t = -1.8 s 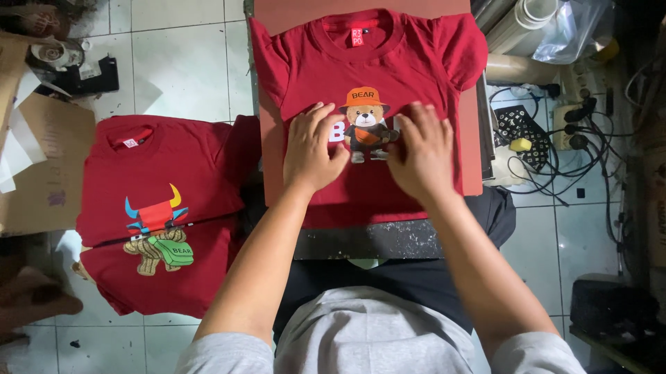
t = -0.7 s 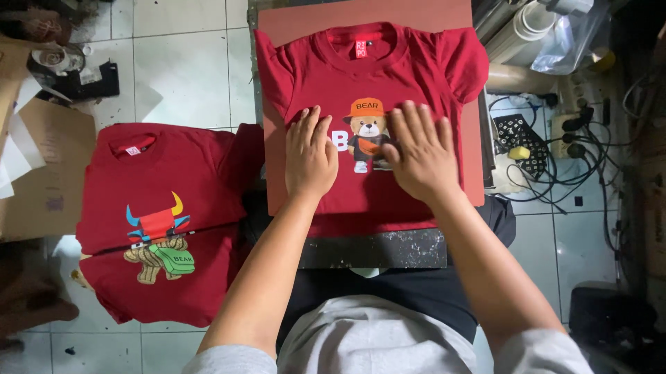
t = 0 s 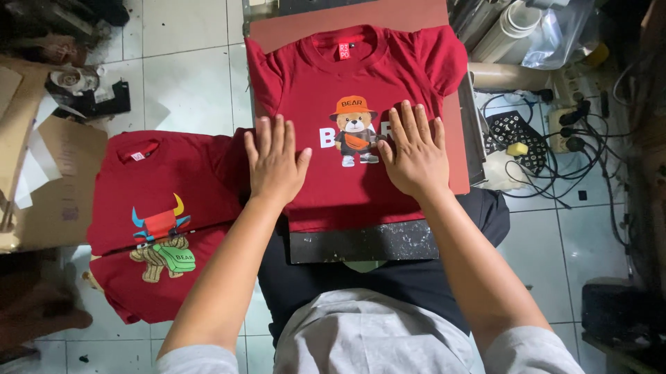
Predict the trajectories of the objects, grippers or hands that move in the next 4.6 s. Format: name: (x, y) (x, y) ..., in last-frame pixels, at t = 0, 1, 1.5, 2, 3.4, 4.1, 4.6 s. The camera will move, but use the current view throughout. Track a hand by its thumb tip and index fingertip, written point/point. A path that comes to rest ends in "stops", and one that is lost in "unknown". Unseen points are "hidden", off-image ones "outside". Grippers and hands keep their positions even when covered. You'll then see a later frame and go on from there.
left hand: (310, 151)/(290, 123) (354, 159)/(335, 121) (338, 161)/(325, 127) (337, 160)/(325, 126) (334, 154)/(327, 135) stops
right hand: (380, 145)/(392, 112) (382, 143)/(392, 108) (379, 143)/(391, 109) (373, 149)/(383, 116) (382, 157)/(391, 125) (373, 159)/(379, 127) (361, 153)/(366, 118)

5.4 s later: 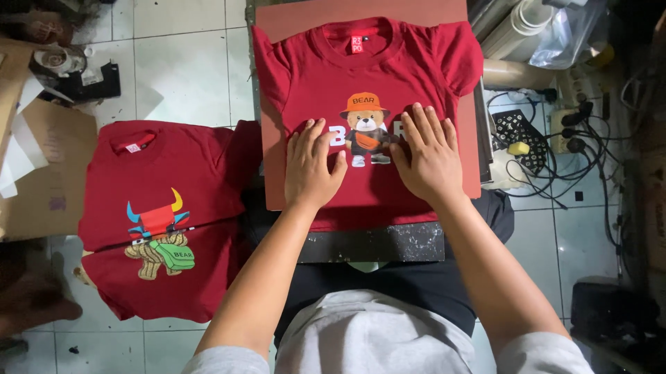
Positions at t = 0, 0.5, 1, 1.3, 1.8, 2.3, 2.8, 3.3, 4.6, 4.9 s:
left hand: (342, 154)/(335, 133) (342, 152)/(332, 130) (340, 160)/(323, 130) (353, 155)/(337, 122) (351, 154)/(336, 126) (347, 153)/(332, 125) (347, 145)/(336, 119) (330, 145)/(330, 119) stops
right hand: (391, 149)/(405, 115) (399, 149)/(410, 123) (383, 159)/(389, 129) (383, 159)/(390, 129) (383, 157)/(392, 128) (387, 142)/(403, 106) (389, 143)/(407, 108) (391, 143)/(407, 112) (375, 138)/(386, 106) (378, 138)/(390, 106)

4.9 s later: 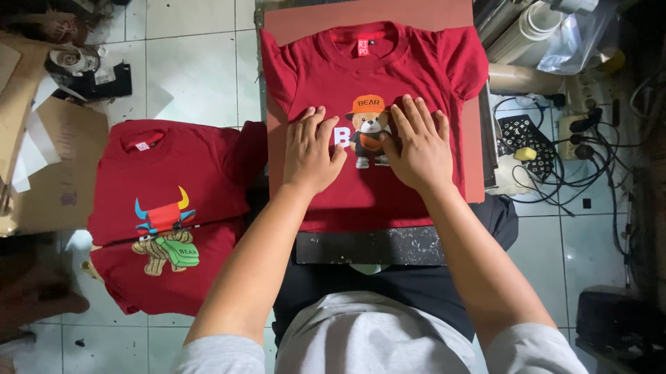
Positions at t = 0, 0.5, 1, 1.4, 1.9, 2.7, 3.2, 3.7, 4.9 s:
left hand: (337, 147)/(336, 119) (336, 143)/(336, 119) (336, 142)/(337, 119) (329, 142)/(337, 118) (337, 142)/(337, 119) (346, 150)/(341, 127) (350, 153)/(342, 127) (345, 149)/(341, 129) (338, 153)/(335, 139)
right hand: (381, 139)/(393, 107) (378, 154)/(383, 121) (398, 145)/(409, 119) (394, 154)/(398, 131) (397, 142)/(401, 124) (386, 144)/(399, 114) (353, 146)/(349, 120) (387, 148)/(397, 112) (400, 152)/(407, 128)

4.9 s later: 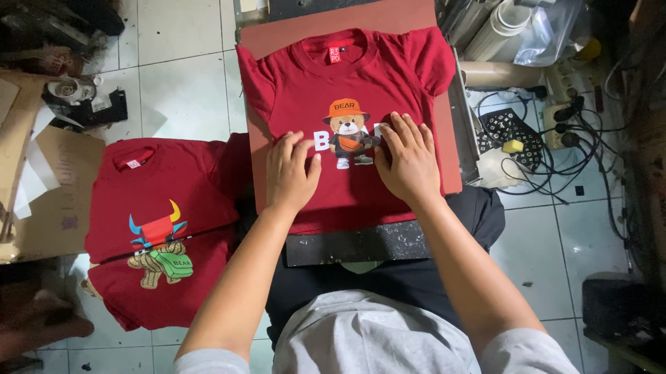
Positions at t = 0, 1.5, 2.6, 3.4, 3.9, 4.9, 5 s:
red T-shirt with orange-hatted bear print: (347, 123) (347, 123) (348, 121) (345, 59) (346, 138) (349, 170) (352, 170)
left hand: (318, 156)/(313, 142) (314, 157)/(309, 139) (287, 148)/(279, 149) (195, 94)/(167, 71) (279, 184)/(282, 175) (336, 137)/(334, 128) (338, 123)/(334, 112)
right hand: (376, 150)/(381, 127) (328, 148)/(325, 110) (419, 128)/(425, 129) (503, 51)/(528, 32) (429, 167)/(425, 157) (362, 149)/(355, 132) (353, 132)/(349, 117)

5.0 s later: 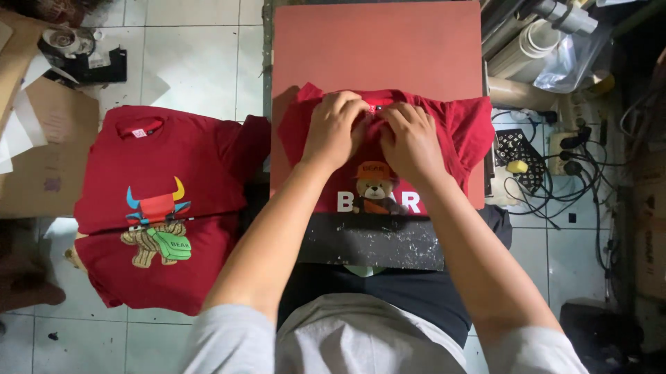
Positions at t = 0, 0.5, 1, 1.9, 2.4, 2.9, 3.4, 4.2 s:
right hand: (383, 133)/(382, 117) (382, 132)/(377, 120) (388, 128)/(388, 105) (387, 132)/(383, 114) (379, 117)/(388, 101) (376, 106)/(380, 101) (385, 130)/(384, 118) (396, 141)/(399, 130)

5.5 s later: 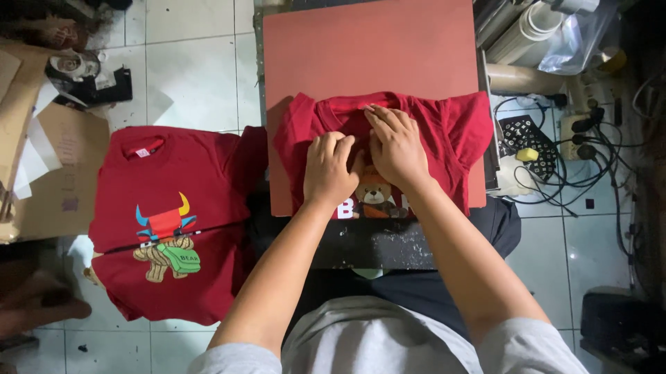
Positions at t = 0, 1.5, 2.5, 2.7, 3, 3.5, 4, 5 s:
red T-shirt with orange-hatted bear print: (374, 175) (371, 177) (370, 203) (369, 202) (369, 202) (371, 203) (372, 204) (372, 136)
left hand: (347, 168)/(352, 140) (310, 215)/(309, 209) (361, 168)/(362, 145) (358, 148)/(357, 144) (357, 144)/(353, 144) (356, 146)/(353, 146) (340, 151)/(333, 131) (270, 103)/(230, 45)
right hand: (372, 135)/(367, 116) (438, 204)/(442, 202) (376, 160)/(378, 150) (373, 158)/(377, 149) (370, 154)/(375, 142) (378, 153)/(381, 148) (419, 158)/(424, 132) (500, 90)/(537, 25)

